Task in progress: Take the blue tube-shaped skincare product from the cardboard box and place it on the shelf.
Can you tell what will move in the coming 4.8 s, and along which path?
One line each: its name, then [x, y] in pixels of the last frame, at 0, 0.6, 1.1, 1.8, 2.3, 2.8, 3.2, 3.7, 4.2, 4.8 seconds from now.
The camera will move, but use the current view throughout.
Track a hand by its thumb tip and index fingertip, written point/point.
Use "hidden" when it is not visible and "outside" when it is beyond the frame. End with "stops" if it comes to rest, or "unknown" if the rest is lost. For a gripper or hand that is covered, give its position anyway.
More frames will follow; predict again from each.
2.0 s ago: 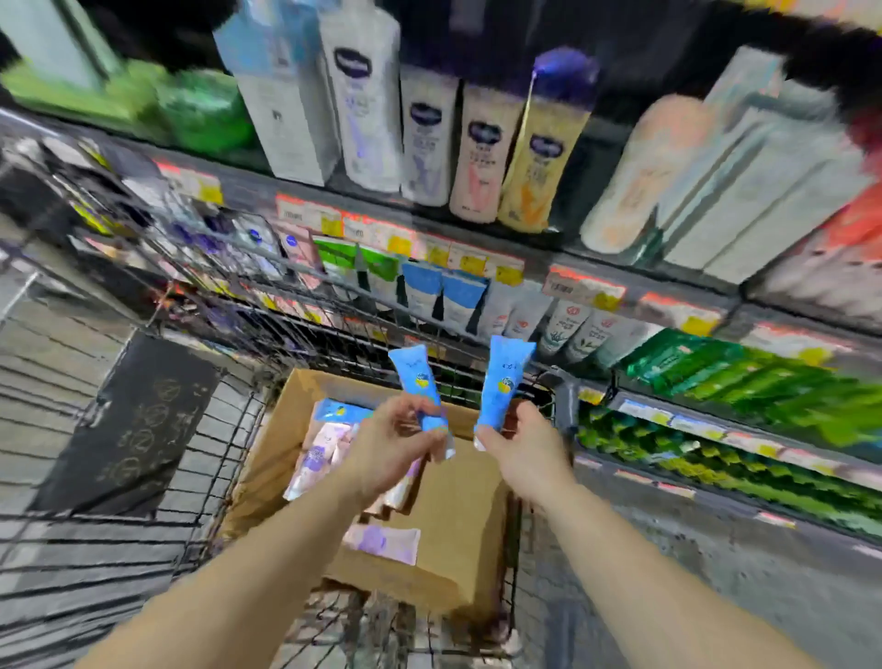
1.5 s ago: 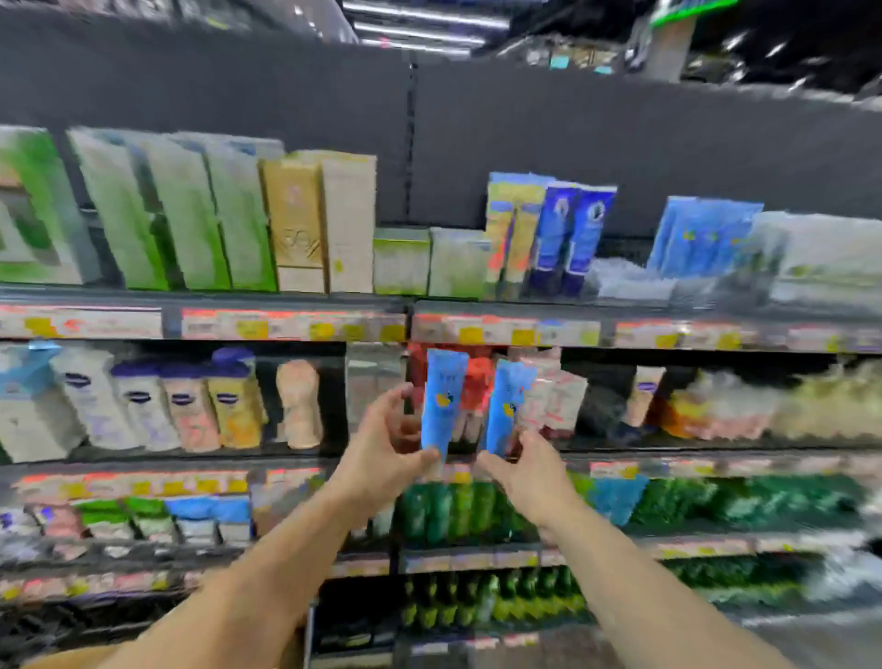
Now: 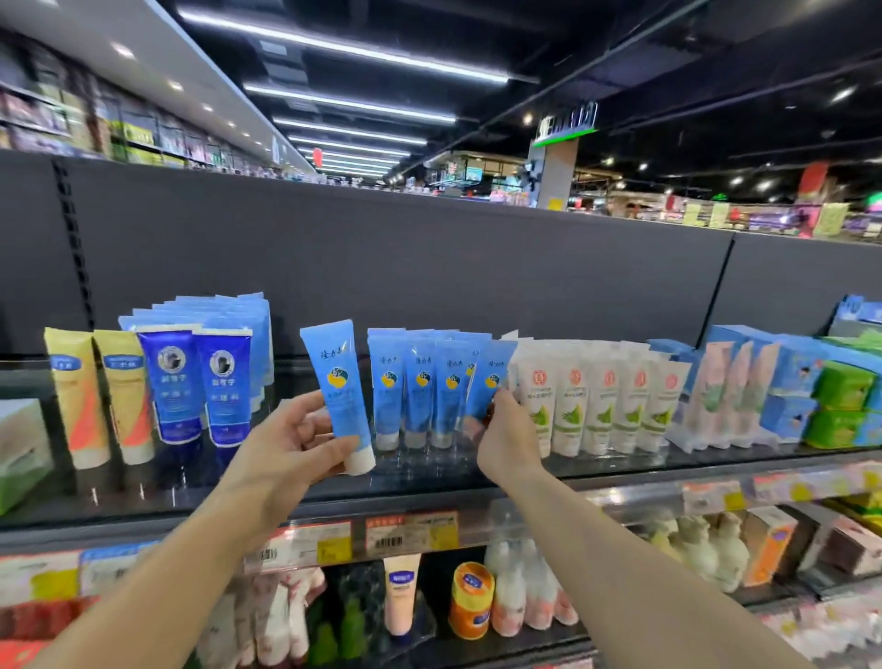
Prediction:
blue tube with yellow logo: [339, 390] [360, 395] [373, 391] [399, 390] stops
left hand: [357, 439]/[352, 394] [375, 441]/[379, 400] [382, 440]/[382, 393] [339, 412]/[335, 392] [344, 417]/[343, 393] [338, 439]/[341, 405] [185, 630]/[195, 527] outside unknown
right hand: [477, 423]/[476, 412] [471, 423]/[475, 409] [479, 420]/[486, 392] [387, 436]/[399, 411] [385, 445]/[402, 418] [385, 451]/[413, 425] [249, 600]/[313, 512] outside outside outside

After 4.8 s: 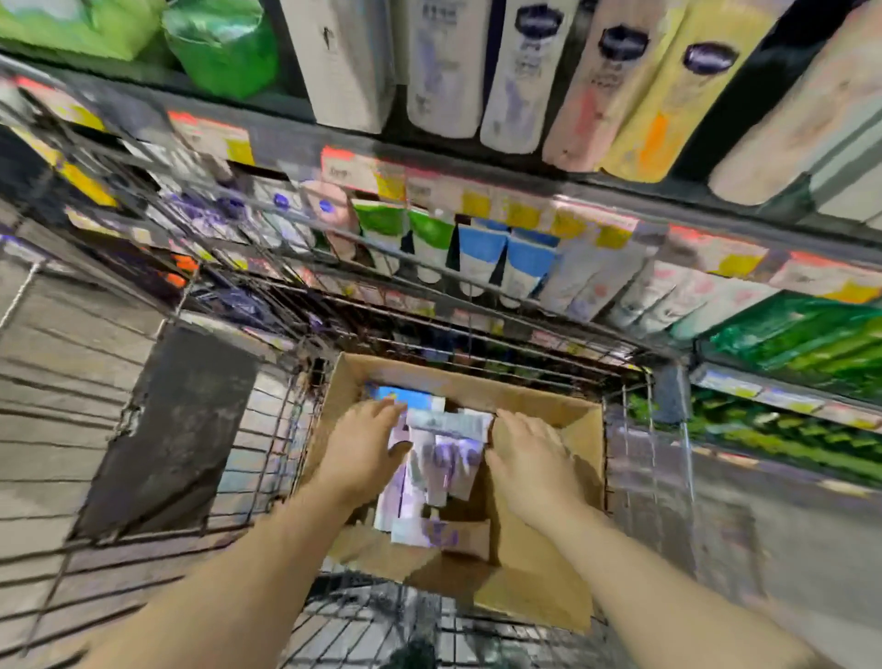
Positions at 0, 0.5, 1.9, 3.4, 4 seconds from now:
blue tube with yellow logo: [407, 399] [403, 398] [520, 419] outside hidden
blue tube with yellow logo: hidden hidden [399, 394] [822, 262] hidden
left hand: [407, 449]/[399, 413] [420, 437]/[423, 412] [422, 386]/[423, 407] outside unknown
right hand: [490, 442]/[500, 401] [489, 466]/[497, 431] [496, 448]/[504, 436] [879, 373]/[874, 344] unknown

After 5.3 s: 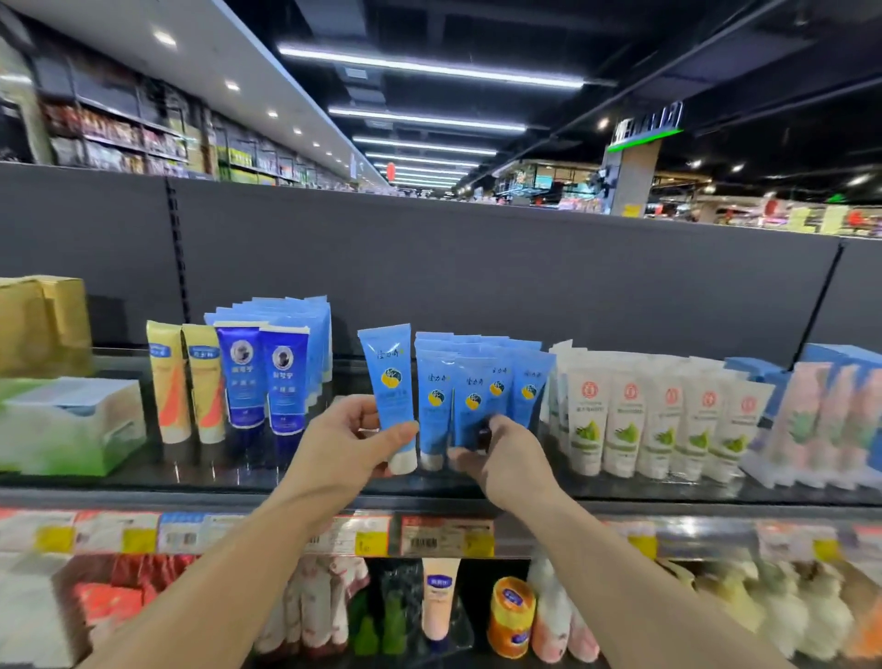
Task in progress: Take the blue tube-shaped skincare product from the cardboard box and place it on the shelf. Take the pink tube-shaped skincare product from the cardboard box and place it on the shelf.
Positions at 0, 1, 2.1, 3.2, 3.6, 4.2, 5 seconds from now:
blue tube with yellow logo: [474, 401] [510, 400] [491, 400] stops
blue tube with yellow logo: [391, 390] [426, 384] stops
left hand: [410, 421]/[405, 408] [430, 436]/[424, 429] [406, 474]/[391, 448] outside outside outside outside
right hand: [451, 447]/[469, 427] [485, 450]/[493, 420] [498, 457]/[512, 453] outside outside outside outside

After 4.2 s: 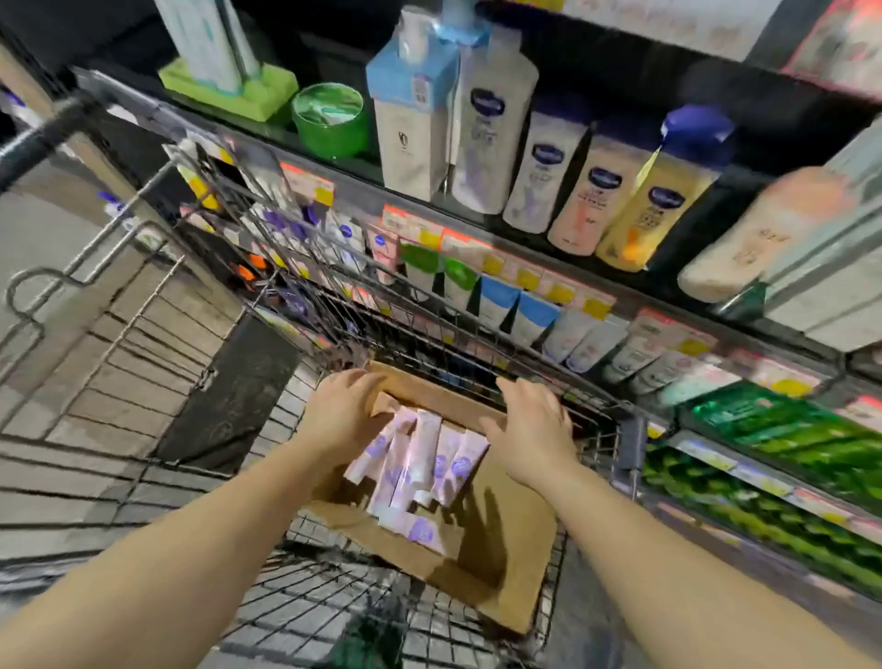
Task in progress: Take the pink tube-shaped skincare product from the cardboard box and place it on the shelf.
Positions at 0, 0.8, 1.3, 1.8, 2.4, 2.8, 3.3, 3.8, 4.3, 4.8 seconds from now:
pink tube with purple label: [425, 448] [426, 437] [465, 445] [510, 460] [538, 448] [847, 418] outside hidden hidden outside
pink tube with purple label: [420, 531] [420, 531] [420, 531] [428, 533] [456, 454] [709, 354] hidden hidden hidden hidden
left hand: [392, 413]/[385, 374] [438, 468]/[420, 450] [452, 470]/[462, 475] [418, 517]/[417, 502] [441, 488]/[437, 478] [731, 433]/[701, 391] unknown
right hand: [482, 409]/[498, 373] [472, 484]/[488, 459] [463, 450]/[471, 447] [492, 469]/[501, 464] [516, 456]/[525, 456] [793, 426]/[811, 437] outside unknown

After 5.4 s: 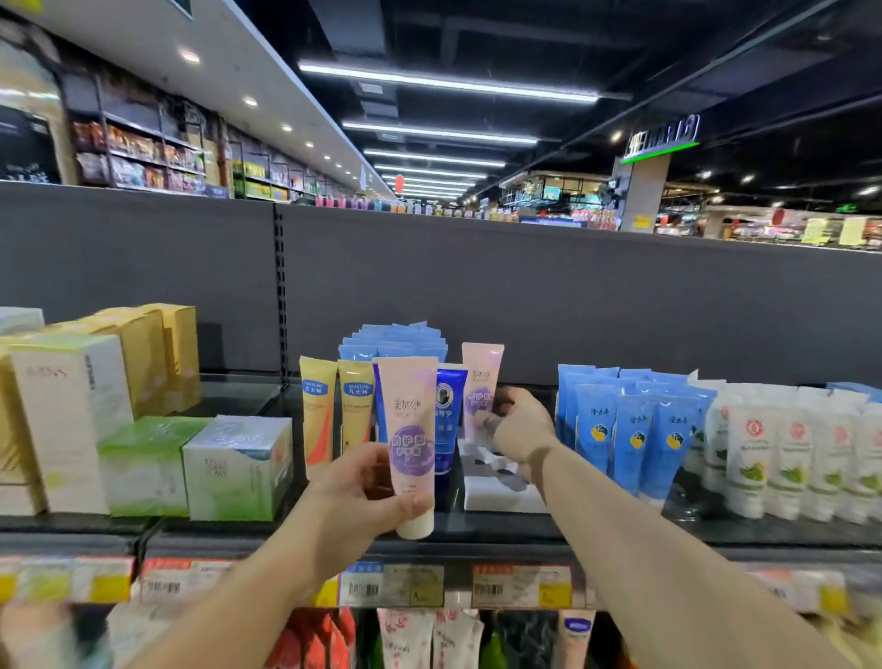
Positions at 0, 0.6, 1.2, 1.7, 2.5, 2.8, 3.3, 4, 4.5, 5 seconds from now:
pink tube with purple label: [411, 444] [503, 433] [530, 393] [527, 396] [533, 382] stops
left hand: [426, 499]/[421, 461] [513, 491]/[499, 451] [504, 530]/[501, 473] [503, 531]/[499, 479] [464, 506]/[460, 479] [396, 637]/[383, 528] outside outside outside outside
right hand: [475, 410]/[486, 393] [505, 371]/[501, 372] [537, 341]/[532, 347] [538, 349]/[528, 357] [529, 407]/[530, 381] [441, 593]/[463, 513] outside outside outside outside

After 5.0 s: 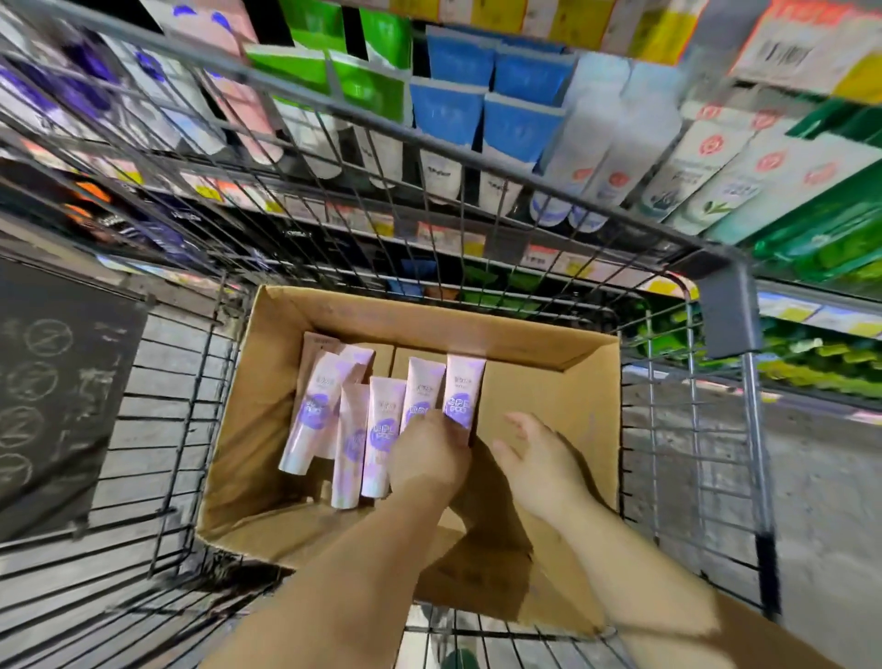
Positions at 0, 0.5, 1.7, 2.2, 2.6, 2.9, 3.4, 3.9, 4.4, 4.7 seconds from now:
pink tube with purple label: [460, 400] [510, 400] outside hidden hidden hidden hidden hidden hidden hidden
pink tube with purple label: [420, 400] [420, 408] outside hidden hidden hidden hidden hidden hidden hidden
left hand: [451, 424]/[447, 437] [456, 444]/[428, 408] unknown

